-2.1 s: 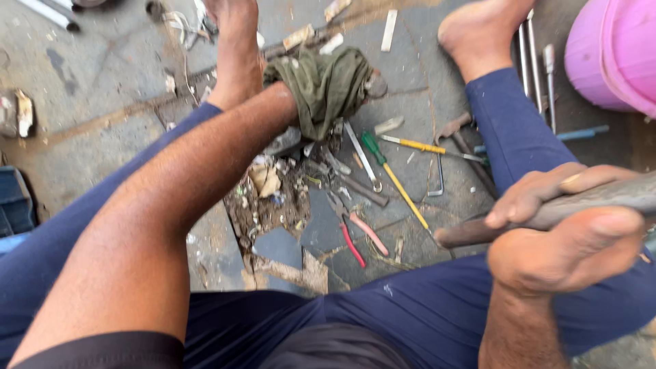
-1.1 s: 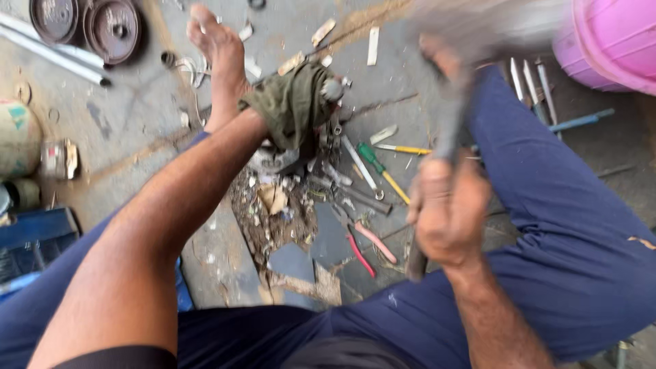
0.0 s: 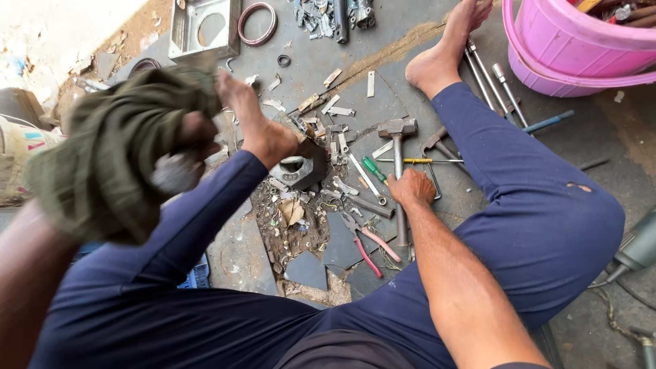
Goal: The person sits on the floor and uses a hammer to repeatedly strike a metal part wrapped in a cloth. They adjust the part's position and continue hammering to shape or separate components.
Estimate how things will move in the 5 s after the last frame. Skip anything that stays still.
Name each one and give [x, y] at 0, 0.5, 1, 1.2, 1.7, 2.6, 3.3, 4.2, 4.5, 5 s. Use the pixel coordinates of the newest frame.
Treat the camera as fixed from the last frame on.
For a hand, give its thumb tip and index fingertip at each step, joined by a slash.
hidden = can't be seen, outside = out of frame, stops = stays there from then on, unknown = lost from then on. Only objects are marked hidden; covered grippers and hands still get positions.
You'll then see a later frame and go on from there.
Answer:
olive green cloth: [113, 154] [87, 211] [103, 243] [109, 240] [125, 233] [138, 242] [131, 200] [254, 131] [259, 131] [257, 137]
steel chisel with mushroomed head: [179, 171] [142, 227] [138, 265] [124, 288] [125, 290] hidden [156, 157] [284, 110] [288, 110] [284, 115]
small transformer with copper coil: [305, 131] [305, 131] [305, 131] [305, 131] [318, 115] [300, 127] [293, 125] [297, 144] stops
left hand: [175, 82]/[189, 67] [265, 152]/[265, 144] [278, 157]/[279, 149] [279, 160]/[280, 151] [283, 166]/[284, 156] [229, 226]/[230, 216] [175, 187]/[174, 174] [296, 128]/[289, 123] [300, 123]/[293, 115] [294, 131]/[283, 124]
right hand: [388, 174]/[404, 180] [323, 154]/[351, 125] [286, 152]/[286, 146] [321, 137]/[320, 136] [339, 121]/[314, 89] [313, 115]/[309, 113] [299, 155]/[298, 148] [311, 168]/[319, 144] [286, 177]/[314, 154] [292, 166]/[308, 150]

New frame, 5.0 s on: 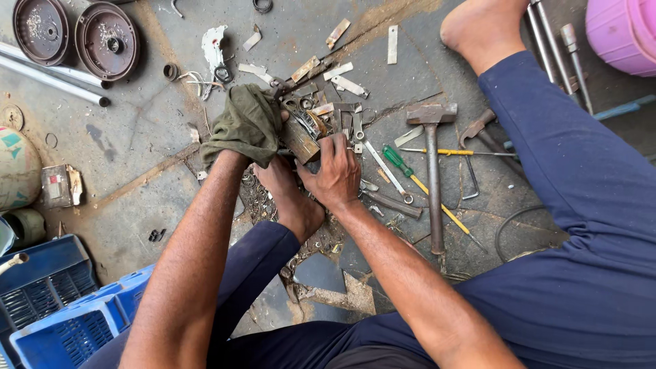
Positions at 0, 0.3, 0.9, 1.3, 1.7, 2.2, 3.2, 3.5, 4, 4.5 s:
olive green cloth: [246, 125] [253, 133] [243, 132] [218, 125] outside outside [199, 73] [185, 101] [214, 102] [279, 85]
steel chisel with mushroomed head: [281, 92] [288, 104] [283, 107] [253, 80] [5, 108] outside [239, 15] [225, 38] [259, 24] [308, 42]
small transformer with copper coil: [305, 136] [312, 151] [313, 153] [320, 144] [328, 145] [328, 144] [332, 145] [328, 145] [330, 149] [353, 147]
left hand: [298, 116]/[279, 104] [307, 129]/[287, 115] [294, 135]/[277, 125] [273, 117]/[257, 95] [56, 77]/[70, 81] [185, 20]/outside [250, 15]/[258, 10] [264, 75]/[254, 32] [288, 29]/outside [346, 81]/[336, 69]
right hand: [299, 163]/[321, 144] [300, 181]/[326, 164] [291, 192]/[319, 165] [295, 181]/[315, 152] [314, 174]/[312, 145] [310, 177]/[309, 143] [294, 191]/[336, 133] [287, 183]/[314, 126] [291, 186]/[313, 131] [345, 161]/[373, 125]

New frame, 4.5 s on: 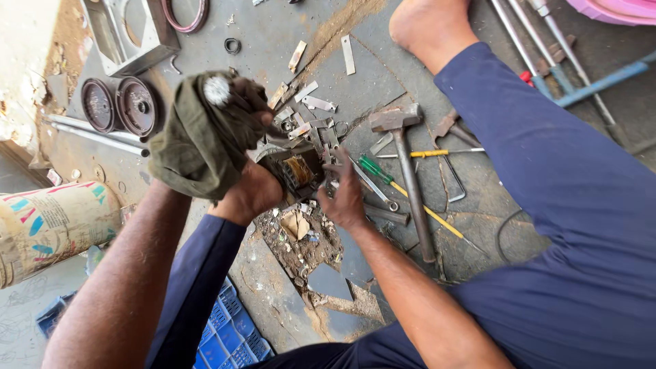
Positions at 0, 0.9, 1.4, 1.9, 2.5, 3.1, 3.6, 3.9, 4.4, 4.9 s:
olive green cloth: [203, 138] [178, 134] [196, 162] [191, 165] [205, 163] [217, 165] [212, 156] [204, 143] [183, 169] [173, 173]
steel chisel with mushroomed head: [220, 94] [293, 100] [268, 94] [276, 87] [252, 96] [235, 109] [242, 107] [226, 106] [206, 120] [202, 129]
left hand: [268, 117]/[259, 108] [276, 140]/[240, 102] [261, 158]/[288, 186] [220, 107]/[234, 82] [256, 134]/[251, 110] [267, 129]/[256, 113] [266, 123]/[245, 104] [241, 110]/[222, 91] [228, 149]/[210, 127] [213, 161]/[200, 138]
right hand: [316, 178]/[338, 138] [294, 140]/[294, 113] [271, 137]/[269, 119] [258, 136]/[246, 116] [263, 132]/[252, 129] [267, 131]/[256, 114] [283, 146]/[271, 116] [301, 187]/[302, 147] [290, 197]/[307, 172] [290, 192]/[303, 168]

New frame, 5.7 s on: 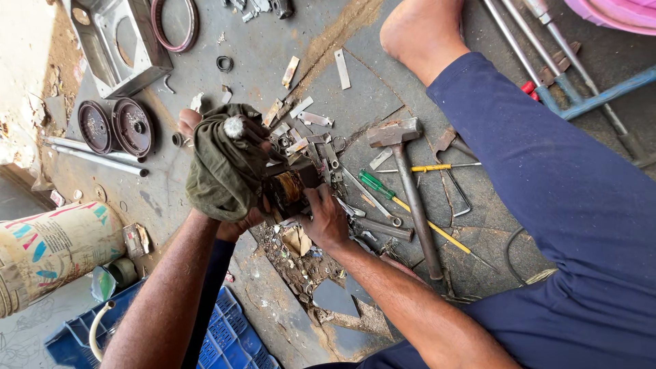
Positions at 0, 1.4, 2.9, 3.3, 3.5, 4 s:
sledge hammer with metal handle: [408, 182] [408, 182] [408, 182] [414, 176] [410, 172] [295, 51]
olive green cloth: [226, 166] [224, 144] [236, 140] [248, 138] [249, 137] [258, 130]
steel chisel with mushroomed head: [244, 134] [258, 141] [237, 95] [249, 87] [254, 87] [264, 81]
left hand: [263, 135]/[244, 122] [171, 105]/[240, 94] [220, 108]/[234, 82] [247, 100]/[212, 82] [239, 91]/[198, 84] [227, 88]/[188, 85]
right hand: [285, 214]/[303, 185] [288, 219]/[302, 189] [363, 174]/[365, 153] [404, 179]/[421, 157] [395, 180]/[417, 161] [309, 78]/[316, 30]

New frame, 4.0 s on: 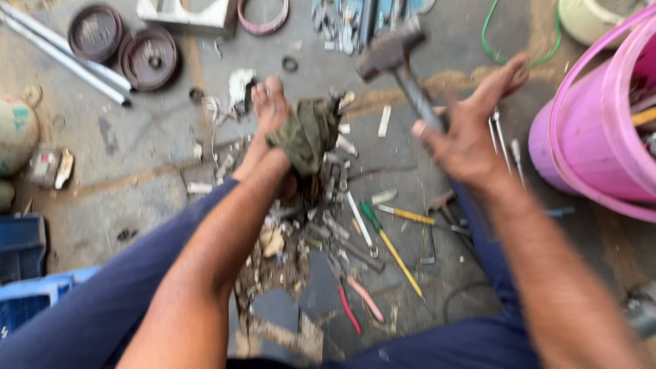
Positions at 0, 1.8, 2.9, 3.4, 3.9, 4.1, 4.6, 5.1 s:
sledge hammer with metal handle: [420, 103] hidden [435, 85] [454, 96] [407, 126] [392, 135] [438, 153] [477, 192]
olive green cloth: [305, 133] [308, 145] [306, 147] [306, 146] [307, 148] [306, 151] [306, 162] [304, 154]
steel chisel with mushroomed head: [334, 103] [337, 115] [336, 119] [336, 121] [337, 123] [336, 124] [338, 139] [335, 125]
left hand: [302, 90]/[276, 70] [277, 100]/[267, 75] [279, 99]/[271, 80] [275, 95]/[266, 78] [277, 94]/[267, 79] [283, 93]/[275, 80] [325, 145]/[339, 149] [290, 120]/[320, 130]

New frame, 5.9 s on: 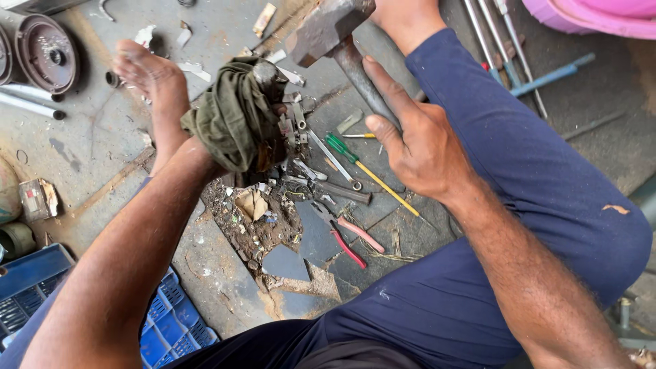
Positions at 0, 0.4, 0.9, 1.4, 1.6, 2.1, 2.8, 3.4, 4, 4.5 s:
sledge hammer with metal handle: [367, 87] [351, 57] [434, 24] [457, 23] [359, 59] [355, 42] [291, 89] [338, 36] [412, 3] [387, 12]
olive green cloth: [236, 115] [246, 115] [252, 118] [248, 117] [245, 115] [245, 116] hidden hidden hidden hidden
steel chisel with mushroomed head: [265, 75] [283, 79] [290, 83] [282, 80] [280, 81] [276, 78] hidden hidden hidden hidden
left hand: [258, 107]/[274, 95] [269, 98]/[288, 96] [269, 85]/[283, 77] [256, 78]/[277, 74] [255, 79]/[268, 73] [286, 109]/[270, 73] unknown
right hand: [371, 118]/[375, 55] [346, 101]/[350, 20] [398, 75]/[397, 15] [396, 68]/outside [340, 106]/[323, 46] [354, 92]/[346, 23] [319, 120]/[296, 58] [340, 88]/[328, 5] [373, 63]/outside [344, 78]/[344, 16]

